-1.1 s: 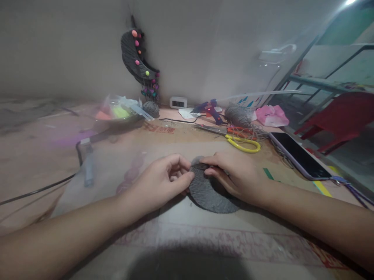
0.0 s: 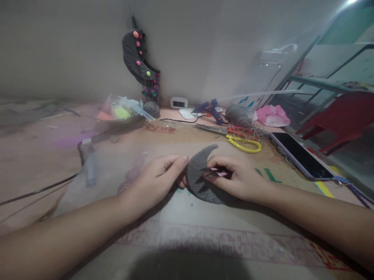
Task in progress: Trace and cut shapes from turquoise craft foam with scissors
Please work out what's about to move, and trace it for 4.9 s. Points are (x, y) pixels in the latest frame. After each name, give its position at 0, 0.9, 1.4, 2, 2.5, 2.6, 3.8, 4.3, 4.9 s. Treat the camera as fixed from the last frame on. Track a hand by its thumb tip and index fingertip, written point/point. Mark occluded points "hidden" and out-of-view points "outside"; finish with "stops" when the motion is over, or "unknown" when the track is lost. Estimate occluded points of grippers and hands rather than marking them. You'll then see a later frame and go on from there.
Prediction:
grey yarn-wrapped crescent: (196, 176) (198, 175) (198, 174) (199, 172) (199, 172) (199, 172) (197, 171) (199, 180) (200, 183)
small dark thread snips: (217, 173) (218, 170) (218, 168) (219, 165) (219, 166) (219, 166) (222, 158) (207, 168) (208, 168)
left hand: (190, 159)/(188, 180) (194, 166)/(190, 179) (194, 164)/(190, 182) (195, 170)/(190, 183) (193, 166)/(191, 181) (193, 166)/(190, 181) (192, 169)/(186, 175) (192, 174)/(187, 178) (194, 175)/(188, 180)
right hand: (205, 175)/(212, 179) (204, 174)/(213, 177) (204, 171)/(215, 175) (206, 169)/(215, 173) (206, 169)/(214, 173) (206, 168)/(214, 173) (211, 165)/(212, 162) (208, 171)/(201, 164) (208, 172)/(200, 167)

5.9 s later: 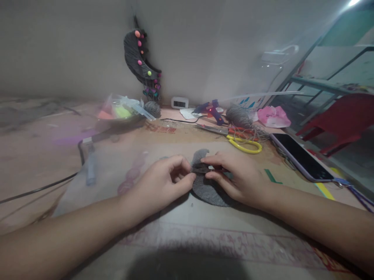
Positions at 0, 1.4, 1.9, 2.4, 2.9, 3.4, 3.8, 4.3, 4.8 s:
grey yarn-wrapped crescent: (200, 184) (201, 166) (199, 170) (198, 170) (198, 172) (200, 183) stops
small dark thread snips: (209, 169) (218, 171) (219, 167) (220, 167) (214, 170) (208, 168) stops
left hand: (193, 176)/(188, 180) (197, 169)/(192, 177) (194, 166)/(192, 177) (191, 171)/(192, 176) (193, 171)/(189, 177) (195, 175)/(190, 179) stops
right hand: (207, 174)/(202, 165) (204, 174)/(212, 177) (203, 172)/(214, 175) (202, 171)/(214, 175) (212, 176)/(204, 165) stops

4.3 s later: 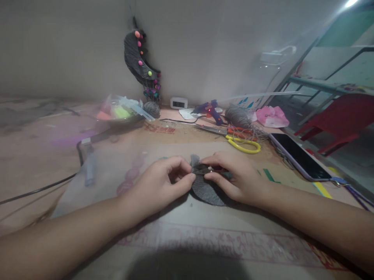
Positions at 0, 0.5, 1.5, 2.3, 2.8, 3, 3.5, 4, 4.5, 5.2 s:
grey yarn-wrapped crescent: (200, 185) (200, 184) (200, 185) (199, 184) (201, 188) (201, 188) (198, 173) (199, 167) stops
small dark thread snips: (207, 170) (208, 169) (208, 169) (209, 168) (207, 171) (207, 171) (222, 162) (220, 166) (220, 159) (220, 159)
left hand: (194, 176)/(189, 181) (193, 175)/(189, 180) (194, 175)/(189, 180) (192, 176)/(188, 179) (193, 178)/(190, 184) (193, 178)/(190, 184) (193, 170)/(189, 176) (194, 163)/(190, 180) (197, 175)/(193, 181) (193, 172)/(188, 180)
right hand: (206, 174)/(200, 166) (208, 173)/(202, 166) (206, 174)/(201, 167) (207, 174)/(202, 165) (207, 174)/(200, 170) (207, 175)/(201, 169) (207, 165)/(211, 160) (202, 169)/(213, 174) (202, 164)/(218, 170) (205, 160)/(217, 168)

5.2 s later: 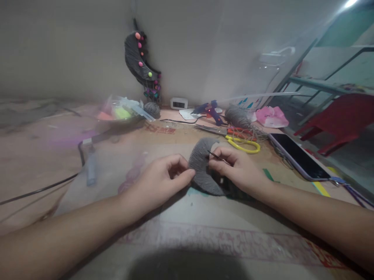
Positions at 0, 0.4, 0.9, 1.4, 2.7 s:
grey yarn-wrapped crescent: (198, 167) (197, 166) (199, 176) (199, 175) (198, 168)
small dark thread snips: (220, 159) (209, 169) (206, 168) (206, 169) (217, 169)
right hand: (206, 159)/(217, 168) (208, 175)/(202, 165) (208, 172)/(201, 167) (207, 172)/(201, 167) (201, 170)/(217, 176)

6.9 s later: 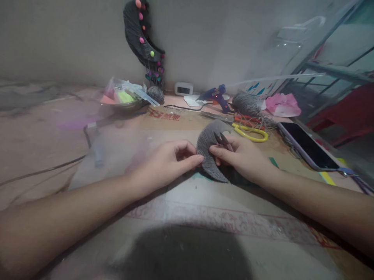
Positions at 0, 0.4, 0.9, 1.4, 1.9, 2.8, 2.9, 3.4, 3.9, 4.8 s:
small dark thread snips: (223, 142) (225, 142) (214, 153) (211, 153) stops
left hand: (204, 158)/(197, 164) (204, 160)/(199, 166) (197, 155)/(192, 161) (199, 158)/(193, 163) stops
right hand: (202, 149)/(220, 160) (204, 146)/(219, 159) (211, 154)/(205, 148) (210, 155)/(204, 150) (209, 157)/(202, 151) (211, 156)/(206, 153) stops

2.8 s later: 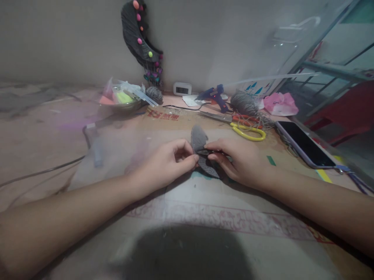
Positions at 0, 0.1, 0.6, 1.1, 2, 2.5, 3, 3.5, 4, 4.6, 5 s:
small dark thread snips: (211, 152) (211, 152) (211, 153) (210, 153) (210, 153) (210, 154) (212, 153) (210, 154) (219, 144) (222, 150) (222, 150)
left hand: (198, 157)/(192, 162) (198, 157)/(192, 162) (198, 158)/(192, 162) (199, 159)/(193, 163) (198, 159)/(192, 164) (198, 160)/(192, 164) (199, 160)/(192, 163) (199, 160)/(192, 165) (199, 159)/(192, 163) (201, 155)/(193, 164) (196, 145)/(196, 164)
right hand: (209, 155)/(204, 152) (210, 156)/(203, 151) (209, 156)/(204, 152) (208, 155)/(204, 153) (208, 156)/(205, 153) (209, 154)/(205, 153) (209, 157)/(203, 152) (208, 155)/(203, 154) (213, 150)/(213, 141) (206, 153)/(218, 159) (207, 152)/(219, 158)

